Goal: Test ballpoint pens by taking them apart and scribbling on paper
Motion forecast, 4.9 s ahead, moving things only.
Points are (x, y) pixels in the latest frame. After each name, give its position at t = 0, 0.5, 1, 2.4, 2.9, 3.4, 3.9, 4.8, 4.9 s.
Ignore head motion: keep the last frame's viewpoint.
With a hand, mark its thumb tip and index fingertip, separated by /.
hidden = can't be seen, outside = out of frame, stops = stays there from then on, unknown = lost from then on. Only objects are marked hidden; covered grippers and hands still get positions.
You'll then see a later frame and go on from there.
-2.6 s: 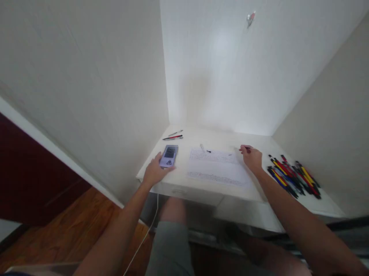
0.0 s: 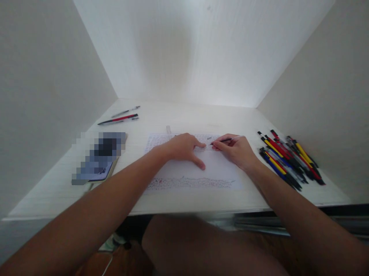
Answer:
right hand: (213, 143)/(214, 143) (208, 148)/(208, 149) (209, 148)/(211, 147) (208, 151)/(208, 150) stops

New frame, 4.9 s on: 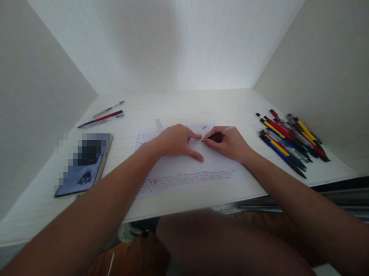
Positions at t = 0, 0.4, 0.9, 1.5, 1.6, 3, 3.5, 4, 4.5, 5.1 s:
black pen refill: (216, 135) (216, 135) (216, 135) (216, 135) (217, 135) (216, 135) (217, 134) (225, 132) (206, 164) (194, 168)
left hand: (202, 160)/(201, 140) (202, 160)/(200, 139) (202, 160)/(199, 141) (201, 160)/(199, 139) (202, 160)/(199, 140) (202, 160)/(199, 139) (201, 160)/(199, 140) (201, 160)/(200, 138) (204, 152)/(200, 138) (203, 154)/(203, 139)
right hand: (204, 141)/(204, 141) (203, 141)/(204, 141) (204, 141)/(205, 141) (205, 141)/(206, 141) (205, 141)/(206, 141) (205, 142)/(206, 141) (206, 142)/(206, 142) (212, 138)/(214, 139) (193, 175)/(194, 174) (181, 178)/(183, 179)

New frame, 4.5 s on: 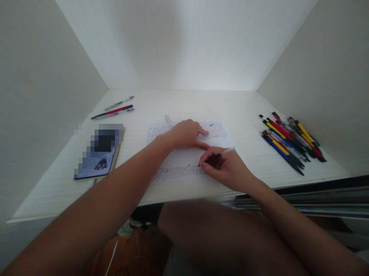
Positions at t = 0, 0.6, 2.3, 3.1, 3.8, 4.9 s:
black pen refill: (215, 157) (204, 160) (220, 145) (224, 108) (226, 107) (229, 106)
left hand: (211, 147)/(207, 135) (210, 149)/(209, 135) (184, 123)/(183, 121) (190, 117)/(191, 113) (215, 134)/(215, 127) (222, 126)/(221, 121)
right hand: (203, 166)/(203, 166) (192, 169)/(193, 170) (210, 144)/(205, 144) (220, 111)/(218, 107) (222, 108)/(219, 105) (227, 107)/(225, 104)

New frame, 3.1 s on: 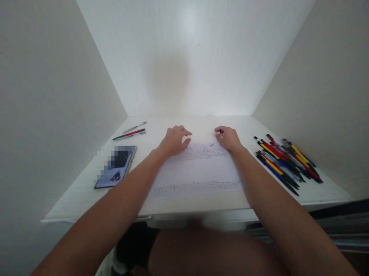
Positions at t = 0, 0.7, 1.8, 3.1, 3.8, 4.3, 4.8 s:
black pen refill: (221, 131) (222, 131) (225, 129) hidden (210, 131) (209, 132) (208, 134)
small metal pen spring: (212, 145) hidden hidden (203, 141) (199, 137) (199, 137) (202, 138)
left hand: (190, 139)/(191, 136) (212, 154)/(212, 148) (218, 147)/(218, 142) (206, 141)/(207, 140) (199, 137)/(199, 138) (198, 137)/(199, 138) (201, 139)/(202, 139)

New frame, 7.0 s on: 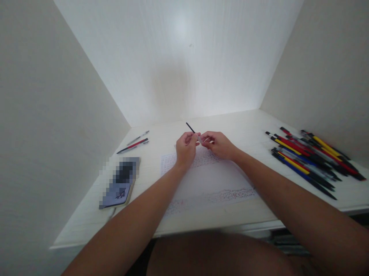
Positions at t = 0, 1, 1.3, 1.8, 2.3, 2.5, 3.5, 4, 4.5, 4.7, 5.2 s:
black pen refill: (193, 130) (206, 128) (207, 130) (205, 132) (205, 135) (206, 136) (208, 139) (209, 138) (209, 141) (208, 140) (205, 142)
clear front pen barrel: (201, 141) (206, 134) (207, 136) (205, 137) (205, 140) (205, 141) (207, 144) (208, 143) (208, 146) (208, 145) (203, 147)
clear rear pen barrel: hidden hidden (178, 150) (179, 148) (183, 148) (183, 148) (180, 147) (186, 145) (188, 144) (188, 144) (192, 145)
left hand: (197, 133)/(198, 135) (186, 152)/(186, 146) (185, 155)/(189, 151) (185, 149)/(186, 150) (188, 149)/(191, 150) (188, 150)/(191, 151) (179, 138)/(181, 138) (186, 142)/(188, 143) (188, 141)/(191, 142) (185, 137)/(188, 136) (190, 136)/(192, 135)
right hand: (203, 144)/(199, 142) (205, 137)/(205, 133) (204, 139)/(207, 135) (203, 141)/(206, 137) (203, 143)/(205, 141) (203, 144)/(203, 142) (200, 143)/(201, 148) (200, 142)/(202, 149) (199, 144)/(202, 151) (198, 145)/(200, 151) (193, 144)/(195, 149)

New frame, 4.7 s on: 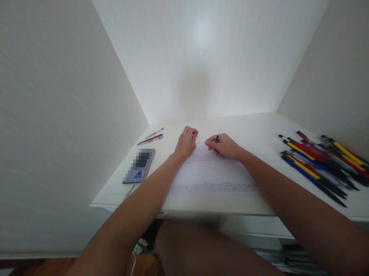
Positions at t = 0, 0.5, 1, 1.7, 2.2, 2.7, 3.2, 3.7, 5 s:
black pen refill: (216, 139) (213, 140) (214, 139) (219, 134) (214, 131) (218, 133) (217, 135) (217, 136) (209, 136)
clear front pen barrel: (215, 143) (210, 144) (211, 143) (215, 138) (217, 137) (224, 135) (224, 136) (224, 137) (216, 138)
clear rear pen barrel: (197, 141) (200, 142) (203, 143) (205, 139) (199, 128) (200, 130) (201, 132) (202, 134) (198, 133)
left hand: (195, 134)/(197, 134) (200, 134)/(201, 132) (204, 133)/(205, 133) (210, 142)/(209, 135) (196, 131)/(200, 127) (192, 128)/(198, 126) (193, 129)/(199, 127) (193, 130)/(199, 129) (198, 131)/(196, 129)
right hand: (206, 142)/(207, 148) (201, 141)/(202, 145) (201, 139)/(204, 146) (208, 134)/(210, 140) (215, 136)/(214, 138) (219, 136)/(215, 134) (219, 137)/(214, 135) (219, 138)/(214, 136) (213, 136)/(212, 139)

